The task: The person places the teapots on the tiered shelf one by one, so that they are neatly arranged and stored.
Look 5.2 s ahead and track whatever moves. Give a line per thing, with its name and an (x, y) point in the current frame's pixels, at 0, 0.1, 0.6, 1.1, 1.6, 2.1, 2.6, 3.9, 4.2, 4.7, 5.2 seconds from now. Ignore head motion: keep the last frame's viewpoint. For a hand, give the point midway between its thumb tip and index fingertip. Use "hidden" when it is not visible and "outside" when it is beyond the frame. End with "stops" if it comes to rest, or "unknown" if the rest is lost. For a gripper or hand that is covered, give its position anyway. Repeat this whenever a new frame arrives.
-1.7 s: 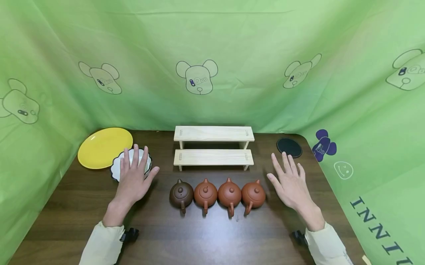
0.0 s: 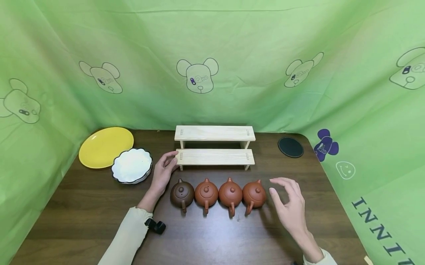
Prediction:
red-brown clay teapot: (254, 194) (254, 194) (254, 194) (254, 194) (255, 194) (255, 193) (255, 191) (255, 164) (247, 157) (234, 149) (223, 139)
right hand: (275, 187) (275, 188) (264, 202) (255, 214) (250, 211) (251, 210) (254, 206) (256, 179) (248, 172) (235, 163) (223, 150)

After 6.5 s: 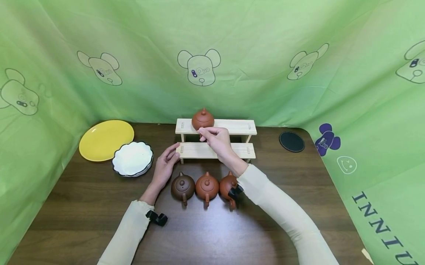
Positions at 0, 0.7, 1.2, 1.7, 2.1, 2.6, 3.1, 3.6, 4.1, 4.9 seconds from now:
right hand: (201, 130) (198, 129) (201, 131) (210, 134) (215, 145) (224, 159) (231, 174) (236, 186) (240, 197) (235, 206)

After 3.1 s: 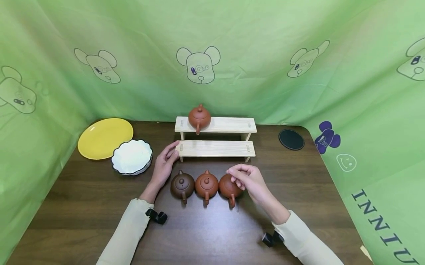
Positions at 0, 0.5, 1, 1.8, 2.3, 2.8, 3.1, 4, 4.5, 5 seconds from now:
red-brown clay teapot: (230, 185) (230, 185) (230, 185) (230, 185) (231, 185) (231, 185) (232, 185) (236, 172) (238, 162) (239, 149)
right hand: (231, 172) (236, 184) (240, 195) (234, 204) (231, 205) (230, 205) (232, 204) (237, 191) (238, 178) (239, 165)

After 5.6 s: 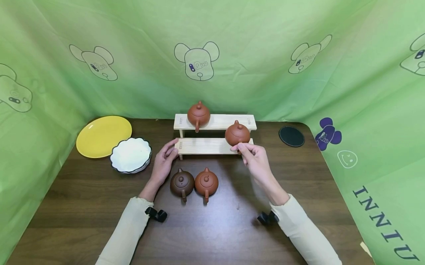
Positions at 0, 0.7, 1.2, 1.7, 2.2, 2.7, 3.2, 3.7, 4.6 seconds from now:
red-brown clay teapot: (238, 135) (237, 125) (236, 122) (235, 120) stops
right hand: (238, 148) (236, 136) (235, 132) (234, 129) (234, 129) (234, 128) (243, 131) (247, 141) (240, 160)

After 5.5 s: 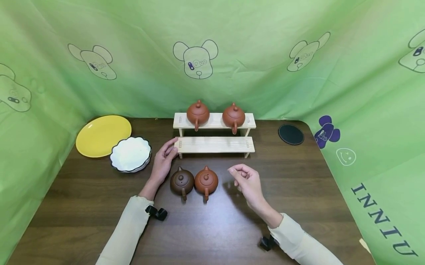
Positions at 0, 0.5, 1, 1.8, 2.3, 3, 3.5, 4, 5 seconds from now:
red-brown clay teapot: (207, 181) (207, 181) (207, 181) (206, 181) (207, 180) (209, 181) (211, 171) (211, 157) (204, 145)
right hand: (232, 172) (224, 185) (216, 194) (208, 200) (208, 198) (211, 197) (212, 187) (211, 172) (204, 156)

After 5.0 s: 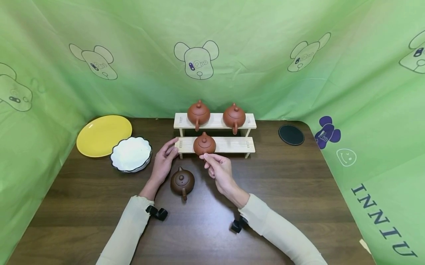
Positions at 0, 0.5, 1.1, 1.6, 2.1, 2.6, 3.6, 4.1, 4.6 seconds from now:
right hand: (204, 156) (202, 152) (202, 148) (201, 147) (204, 148) (208, 151) (206, 174) (196, 190) (189, 199)

